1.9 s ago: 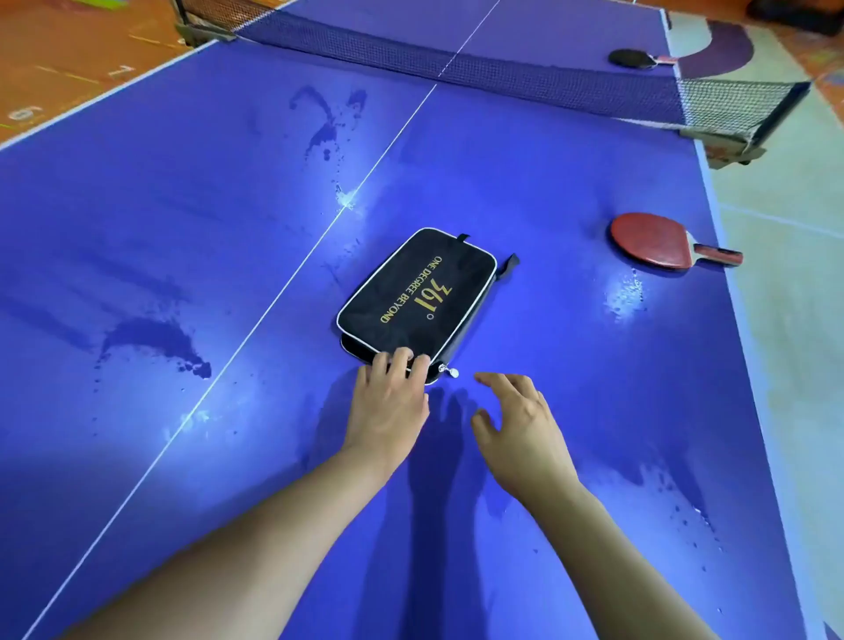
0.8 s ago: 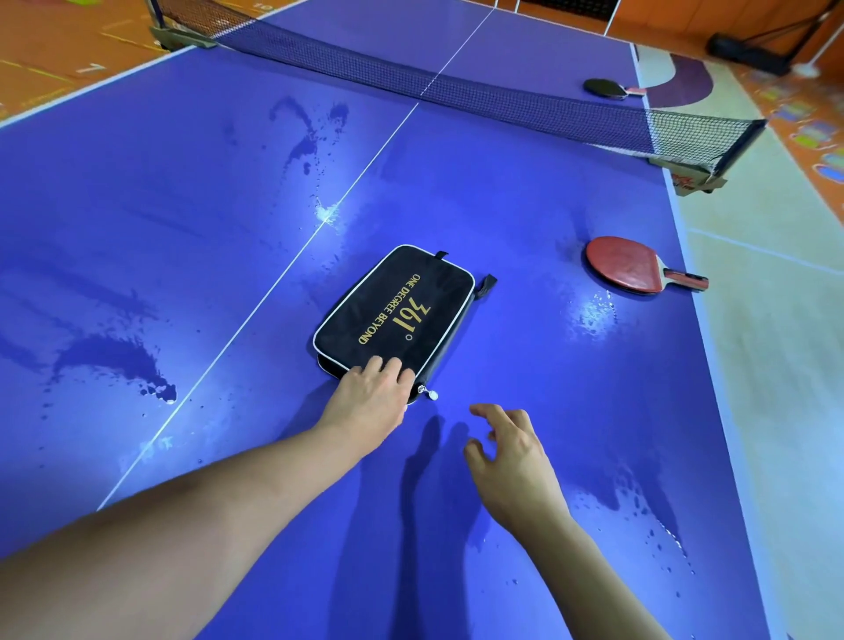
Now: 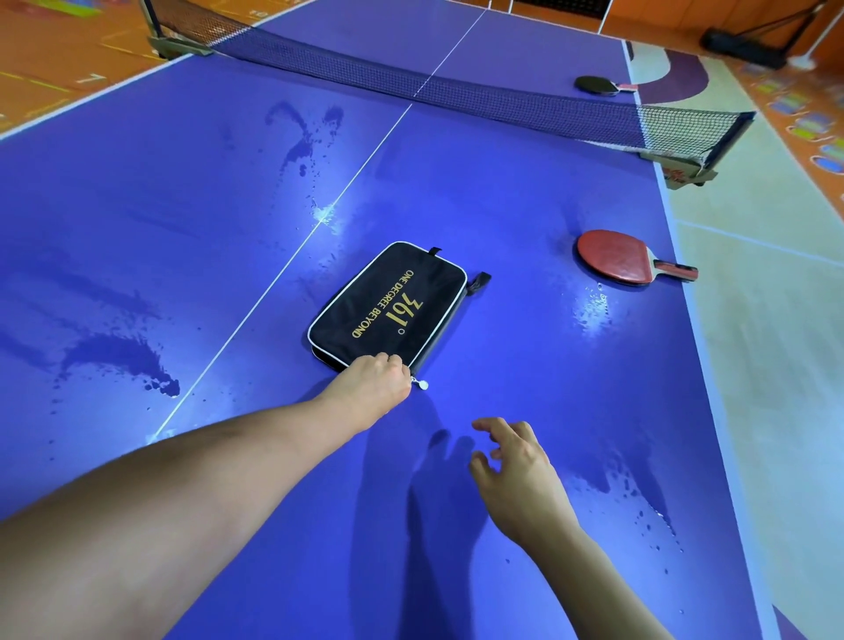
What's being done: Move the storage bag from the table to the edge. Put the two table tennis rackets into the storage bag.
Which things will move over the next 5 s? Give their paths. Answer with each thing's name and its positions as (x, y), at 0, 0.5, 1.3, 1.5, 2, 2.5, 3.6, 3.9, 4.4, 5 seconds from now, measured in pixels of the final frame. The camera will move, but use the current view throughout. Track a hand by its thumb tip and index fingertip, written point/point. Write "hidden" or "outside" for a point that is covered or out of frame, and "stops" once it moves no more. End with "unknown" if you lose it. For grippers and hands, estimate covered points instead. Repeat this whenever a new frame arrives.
black zippered storage bag: (389, 313) (389, 313) (401, 316) (416, 320) (521, 433) outside outside stops
left hand: (369, 378)/(387, 376) (379, 427)/(381, 380) (389, 422)/(370, 375) (377, 404)/(366, 380) (407, 490)/(408, 454) outside outside outside outside outside
right hand: (479, 450)/(473, 421) (457, 337)/(457, 309) (459, 273)/(478, 285) (494, 287)/(503, 305) (631, 458)/(651, 502) outside outside outside outside outside

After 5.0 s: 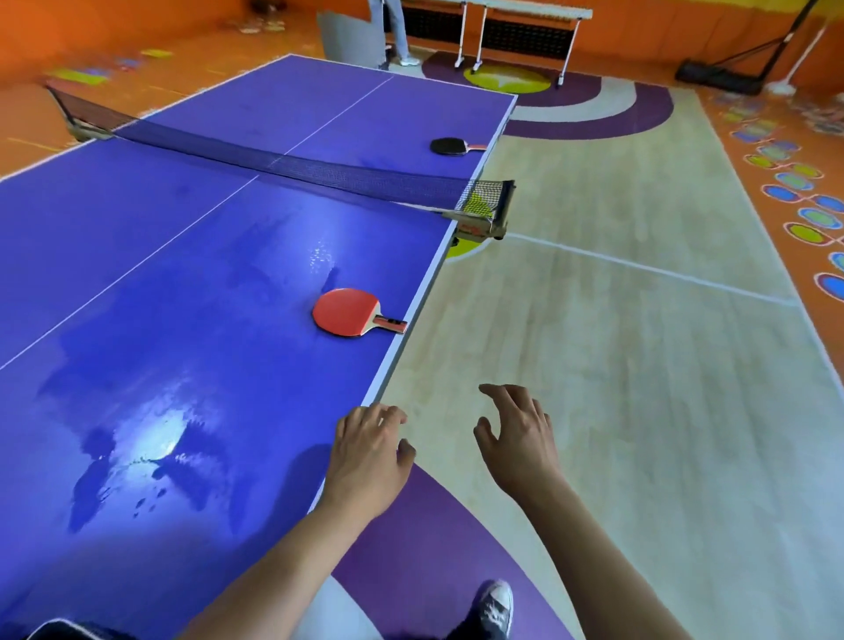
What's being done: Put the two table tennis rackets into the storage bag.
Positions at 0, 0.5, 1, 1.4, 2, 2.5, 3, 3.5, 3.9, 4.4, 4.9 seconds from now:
black table tennis racket: (452, 146) (452, 146) (452, 146) (452, 146) (452, 146) (452, 146) (453, 145) (454, 144) (451, 133) (424, 162) (402, 220)
left hand: (406, 436)/(405, 414) (436, 355)/(422, 339) (409, 315)/(390, 311) (435, 261)/(423, 254) (492, 156)/(485, 153) (486, 153)/(479, 147) (469, 151)/(461, 147) (475, 146)/(466, 146) (478, 136)/(467, 137) (482, 182)/(470, 181) (462, 242)/(446, 248)
right hand: (485, 421)/(484, 389) (500, 321)/(488, 305) (477, 271)/(463, 262) (473, 224)/(460, 217) (513, 151)/(502, 144) (504, 138)/(496, 135) (477, 144)/(472, 137) (476, 146)/(474, 143) (475, 136)/(476, 134) (460, 155)/(454, 153) (438, 207)/(430, 203)

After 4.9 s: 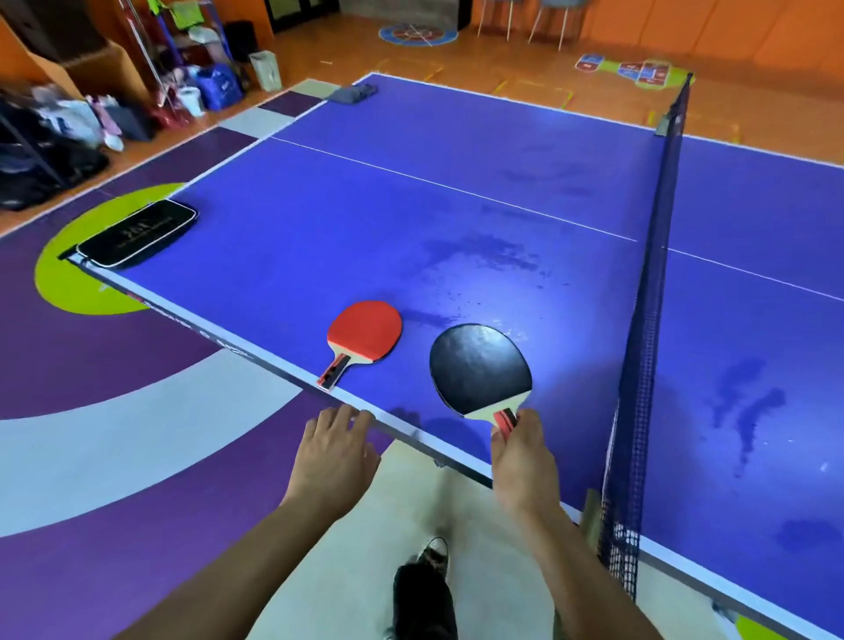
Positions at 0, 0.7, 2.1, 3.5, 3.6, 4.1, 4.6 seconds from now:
red table tennis racket: (363, 335) (363, 335) (110, 290) (152, 231) (150, 234) (137, 235) (137, 235)
black table tennis racket: (481, 375) (453, 344) (213, 252) (190, 206) (176, 208) (148, 223) (132, 223)
left hand: (372, 441)/(369, 415) (352, 376)/(340, 349) (69, 325)/(61, 331) (103, 230)/(98, 229) (102, 238)/(94, 233) (77, 257)/(90, 245) (60, 245)/(80, 240)
right hand: (501, 428)/(520, 419) (463, 376)/(476, 371) (219, 281)/(231, 269) (169, 218)/(176, 218) (154, 222)/(159, 222) (106, 230)/(123, 241) (83, 233)/(99, 241)

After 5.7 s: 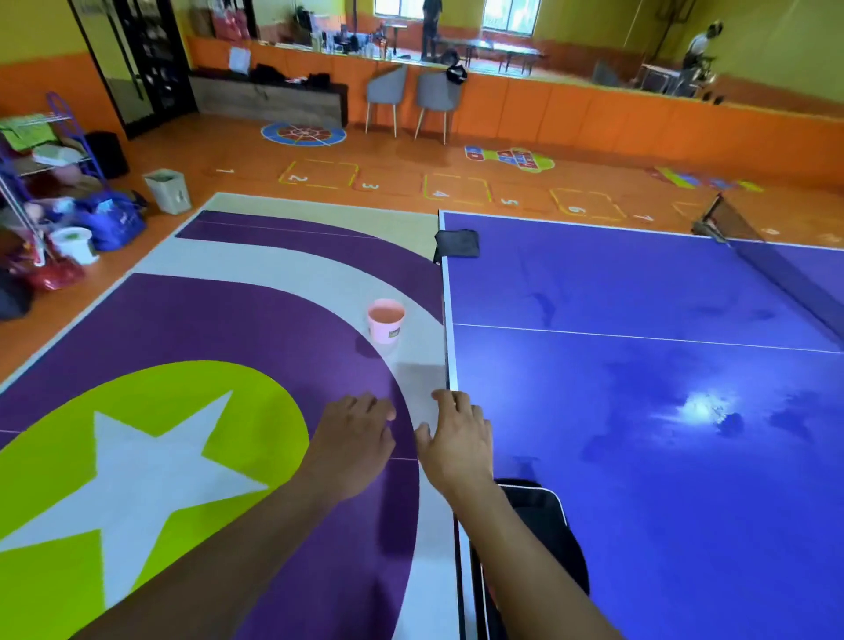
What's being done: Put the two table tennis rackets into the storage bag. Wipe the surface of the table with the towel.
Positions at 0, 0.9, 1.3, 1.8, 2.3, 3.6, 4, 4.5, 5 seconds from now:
gray and yellow towel: (456, 244) (456, 244) (456, 244) (456, 244) (460, 242) (459, 253) (458, 258) (460, 265) (455, 241)
left hand: (386, 428)/(389, 416) (373, 253)/(378, 246) (389, 217)/(394, 214) (414, 216)/(422, 215) (428, 221)/(438, 221) (479, 231)/(486, 243) (492, 240)/(501, 248) stops
right hand: (427, 422)/(435, 397) (410, 261)/(419, 250) (417, 227)/(426, 222) (437, 232)/(447, 231) (450, 235)/(465, 228) (468, 236)/(474, 245) (472, 244)/(474, 251) (473, 250)/(476, 257) (468, 231)/(470, 235)

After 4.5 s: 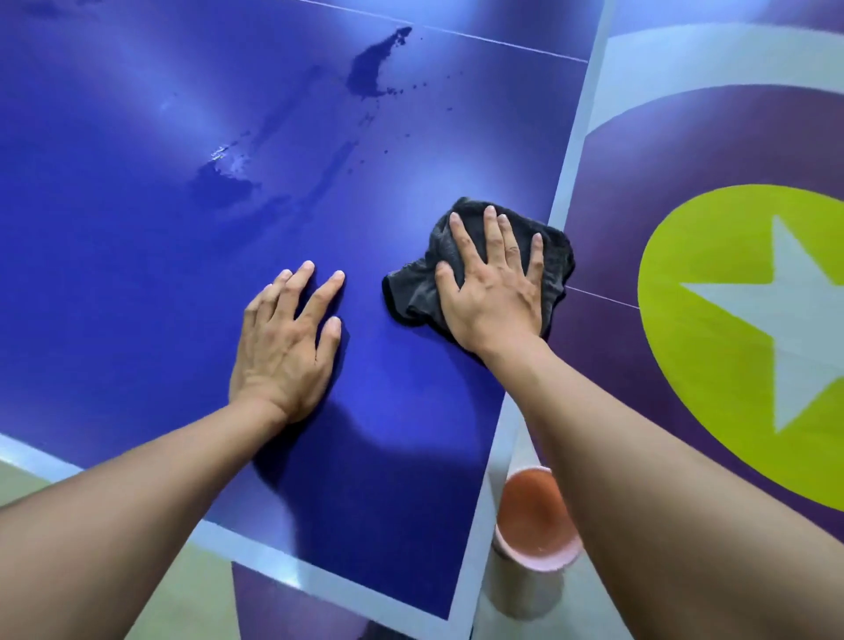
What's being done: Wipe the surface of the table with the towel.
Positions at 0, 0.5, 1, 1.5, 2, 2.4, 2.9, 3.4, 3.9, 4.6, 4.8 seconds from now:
gray and yellow towel: (485, 271) (446, 412) (505, 236) (553, 79) (513, 159) (484, 294) (409, 539) (365, 455) (446, 212) (511, 54) (465, 50)
left hand: (330, 319)/(331, 277) (331, 330)/(330, 284) (387, 205)/(391, 174) (401, 179)/(409, 151) (402, 177)/(407, 157) (388, 229)/(397, 189) (228, 541)/(257, 472) (201, 440)/(223, 409) (276, 133)/(289, 124) (279, 77)/(289, 62) (278, 77)/(288, 62)
right hand: (445, 262)/(460, 215) (398, 410)/(419, 349) (477, 214)/(500, 173) (534, 59)/(549, 32) (476, 137)/(486, 103) (441, 283)/(461, 239) (347, 534)/(385, 469) (284, 433)/(312, 371) (395, 170)/(418, 136) (469, 26)/(486, 7) (418, 26)/(428, 4)

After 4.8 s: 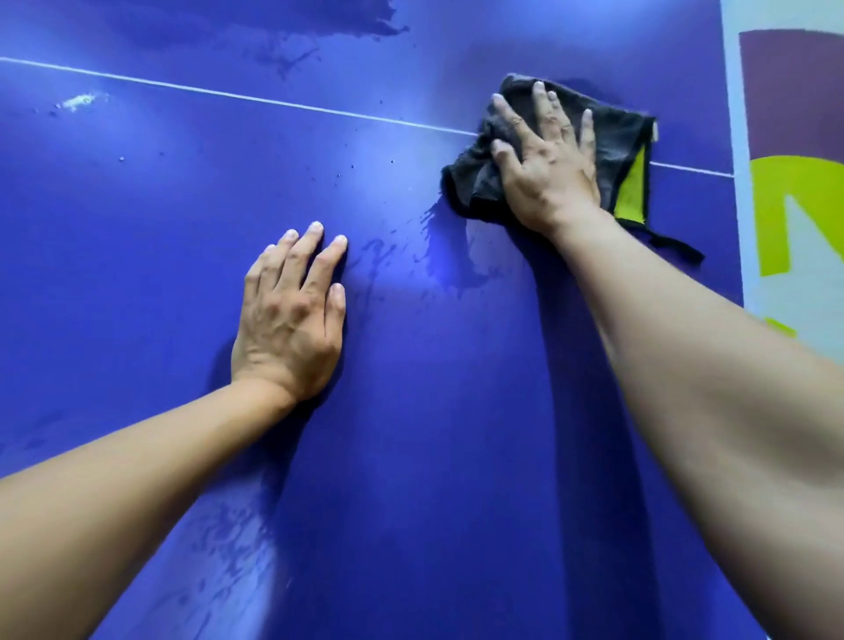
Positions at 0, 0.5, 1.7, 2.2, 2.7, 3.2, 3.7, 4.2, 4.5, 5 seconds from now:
gray and yellow towel: (554, 156) (487, 369) outside (396, 375) (424, 150) (318, 359) outside outside (193, 489) (280, 141)
left hand: (331, 285)/(330, 242) (327, 295)/(329, 251) outside (200, 398)/(209, 337) (200, 383)/(211, 329) (156, 395)/(171, 346) outside outside outside/(16, 477) (26, 449)/(39, 391)
right hand: (499, 144)/(502, 100) (424, 372)/(423, 310) outside (332, 363)/(342, 301) (368, 136)/(377, 88) (245, 371)/(240, 306) outside outside (117, 495)/(113, 423) (218, 134)/(225, 86)

